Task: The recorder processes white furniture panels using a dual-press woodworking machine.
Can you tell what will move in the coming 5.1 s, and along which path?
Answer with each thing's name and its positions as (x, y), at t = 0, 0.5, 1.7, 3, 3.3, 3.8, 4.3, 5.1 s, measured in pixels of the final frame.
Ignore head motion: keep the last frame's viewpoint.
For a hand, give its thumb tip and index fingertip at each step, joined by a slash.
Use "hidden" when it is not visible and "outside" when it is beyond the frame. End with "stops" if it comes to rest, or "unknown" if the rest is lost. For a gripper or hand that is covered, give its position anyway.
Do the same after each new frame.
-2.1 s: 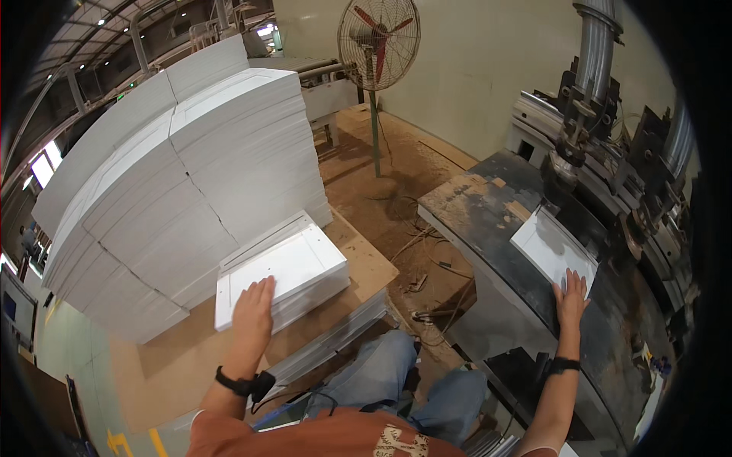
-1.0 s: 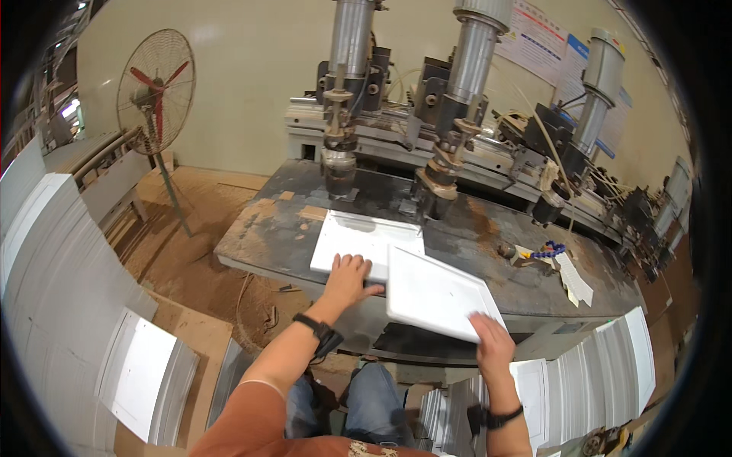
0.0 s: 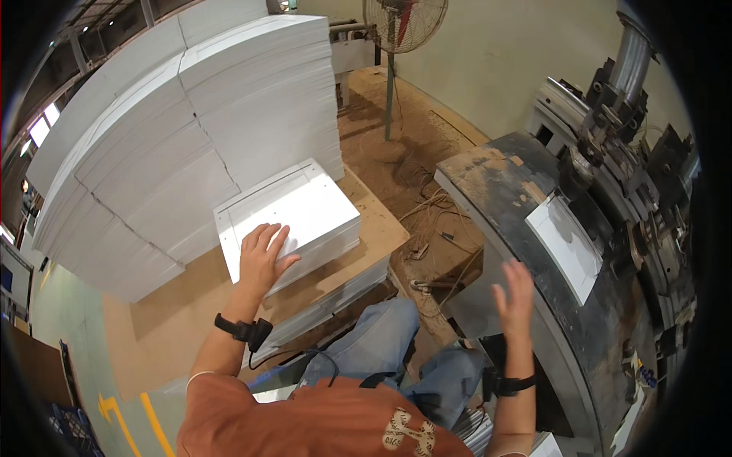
white furniture panel: (286, 217) (270, 227) stops
left hand: (294, 259)/(289, 236) (299, 281)/(298, 279) (223, 273)/(247, 268) (193, 263)/(191, 271) (190, 257)/(189, 265) (238, 306)/(232, 299) (253, 305)/(242, 298) (528, 294)/(531, 284)
right hand: (496, 289)/(507, 266) (387, 289)/(386, 273) (357, 207)/(340, 217) (386, 221)/(377, 223) (405, 239)/(391, 244) (361, 259)/(355, 257) (349, 255)/(346, 248) outside

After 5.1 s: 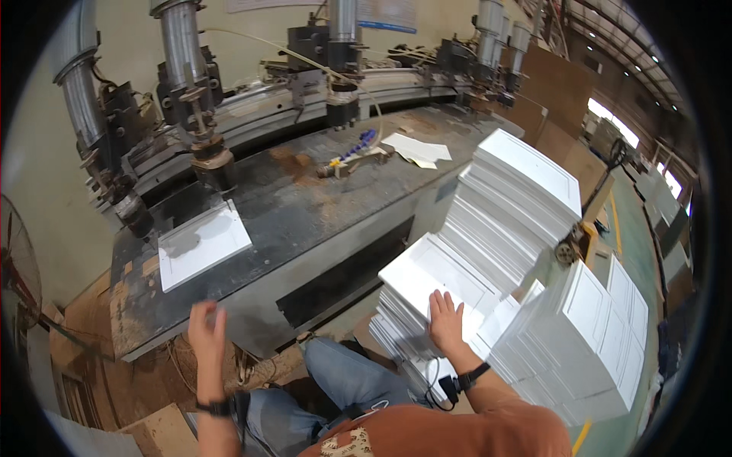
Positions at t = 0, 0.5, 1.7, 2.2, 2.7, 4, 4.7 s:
white furniture panel: (204, 244) (201, 283) outside outside outside hidden hidden
white furniture panel: (435, 282) (275, 257) (201, 247) (201, 247) (206, 304) outside outside
white furniture panel: hidden (431, 284) hidden (413, 282) (227, 257) (183, 256) (210, 300)
white furniture panel: (532, 171) (532, 171) (532, 171) (532, 171) (532, 171) (526, 166) (275, 206)
left hand: (221, 315)/(212, 310) (239, 310)/(220, 296) outside (210, 354)/(190, 337) (227, 330)/(215, 314) outside (227, 331)/(223, 315)
right hand: (429, 323)/(433, 297) (331, 264)/(308, 258) (376, 279)/(370, 250) (442, 321)/(435, 298) (288, 253)/(269, 250) (549, 203)/(557, 185) (397, 204)/(377, 195)

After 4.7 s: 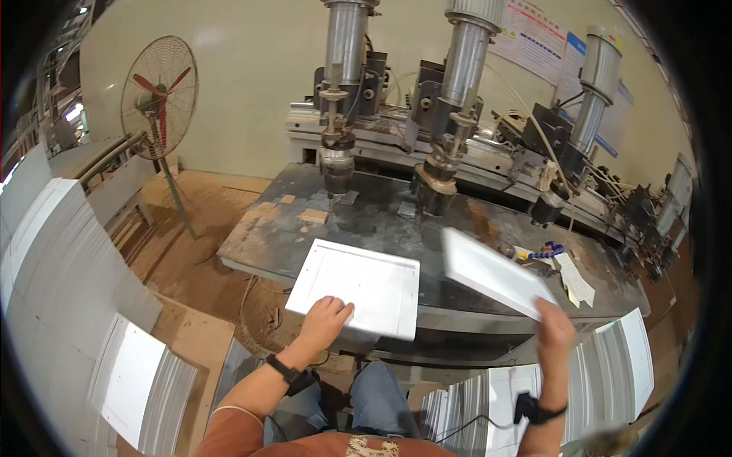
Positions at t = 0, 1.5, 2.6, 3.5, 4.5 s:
white furniture panel: (357, 288) (123, 382) (123, 382) hidden hidden
white furniture panel: (499, 275) (367, 237) (201, 377) (124, 377) (124, 377)
white furniture panel: (638, 360) (638, 352) (365, 234) (362, 238) (276, 358)
white furniture panel: hidden hidden hidden (637, 353) (382, 243)
left hand: (344, 318)/(353, 304) (172, 372)/(149, 355) (193, 422)/(195, 406) (223, 356)/(212, 344) (248, 382)/(262, 373)
right hand: (550, 325)/(545, 309) (634, 397)/(645, 382) (391, 264)/(392, 249) (637, 382)/(645, 376) (401, 276)/(405, 258)

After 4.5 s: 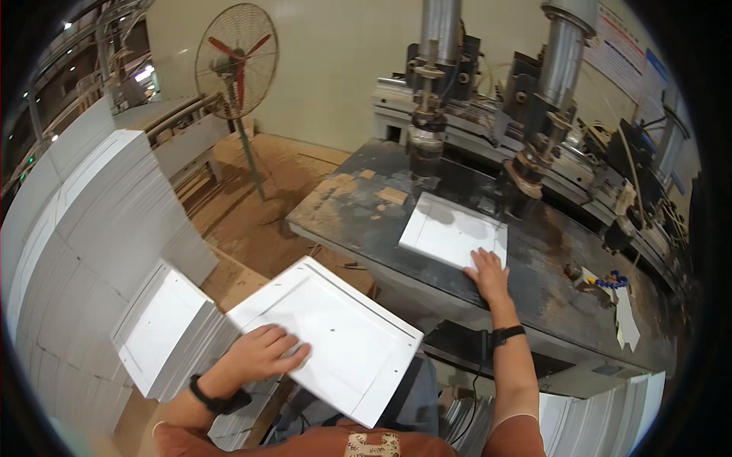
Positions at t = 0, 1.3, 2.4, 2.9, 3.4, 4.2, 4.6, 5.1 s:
white furniture panel: (327, 337) (152, 323) (157, 318) hidden hidden hidden hidden hidden
white furniture panel: (455, 234) (438, 226) (322, 342) (150, 326) (153, 322) (153, 322) hidden hidden
white furniture panel: hidden hidden (449, 225) (440, 227) (440, 227) (391, 299) (204, 325) (144, 320)
white furniture panel: hidden hidden hidden hidden hidden (484, 266) (441, 221) (442, 227)
left hand: (289, 353)/(306, 347) (171, 346)/(154, 334) (300, 363)/(313, 358) (168, 353)/(157, 333) (240, 326)/(231, 316) (362, 317)/(377, 306) (185, 369)/(185, 360) (180, 350)/(155, 330)

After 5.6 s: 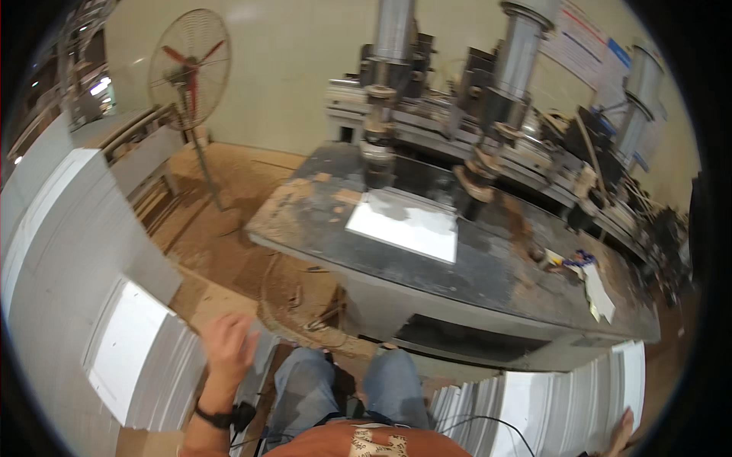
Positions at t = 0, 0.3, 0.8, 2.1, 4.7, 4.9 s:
white furniture panel: (404, 224) (399, 225) (346, 315) (122, 348) hidden hidden
white furniture panel: (631, 386) (618, 368) (442, 258) (118, 342) stops
white furniture panel: hidden hidden (628, 391) (636, 376) (407, 241) (369, 302)
white furniture panel: hidden hidden hidden hidden (504, 294) (444, 254)
left hand: (259, 335)/(251, 321) (403, 261)/(395, 239) (314, 335)/(332, 326) (211, 348)/(194, 333) (405, 285)/(399, 257) (326, 325)/(344, 315)
right hand: (620, 426)/(633, 413) (604, 416)/(613, 399) (469, 291)/(465, 275) (627, 400)/(639, 388) (539, 344)/(537, 328) (468, 286)/(467, 270)

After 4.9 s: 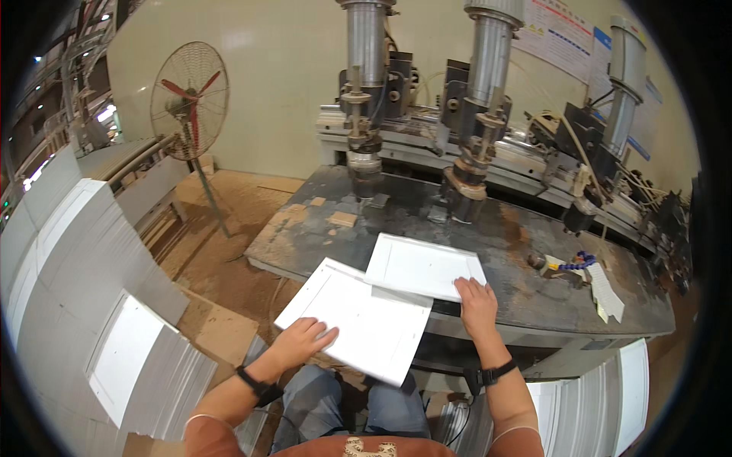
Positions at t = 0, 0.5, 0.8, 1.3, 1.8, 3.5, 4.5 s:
white furniture panel: (356, 319) (149, 371) (120, 360) (120, 352) (120, 352) hidden hidden
white furniture panel: (427, 268) (393, 239) (377, 253) (383, 246) (395, 244) (117, 350) (117, 350)
white furniture panel: (633, 394) (633, 388) (633, 385) (633, 382) (572, 339) (394, 243) (299, 350)
white furniture panel: hidden hidden hidden hidden (632, 389) (636, 377) (412, 256)
left hand: (320, 342)/(335, 332) (146, 424)/(142, 408) (136, 397)/(120, 379) (190, 376)/(170, 359) (395, 276)/(384, 253) (158, 370)/(135, 352) (264, 371)/(278, 364)
right hand: (461, 298)/(459, 282) (425, 271)/(426, 252) (439, 251)/(439, 230) (636, 386)/(644, 388) (580, 379)/(580, 360) (637, 401)/(650, 395) (442, 292)/(444, 274)

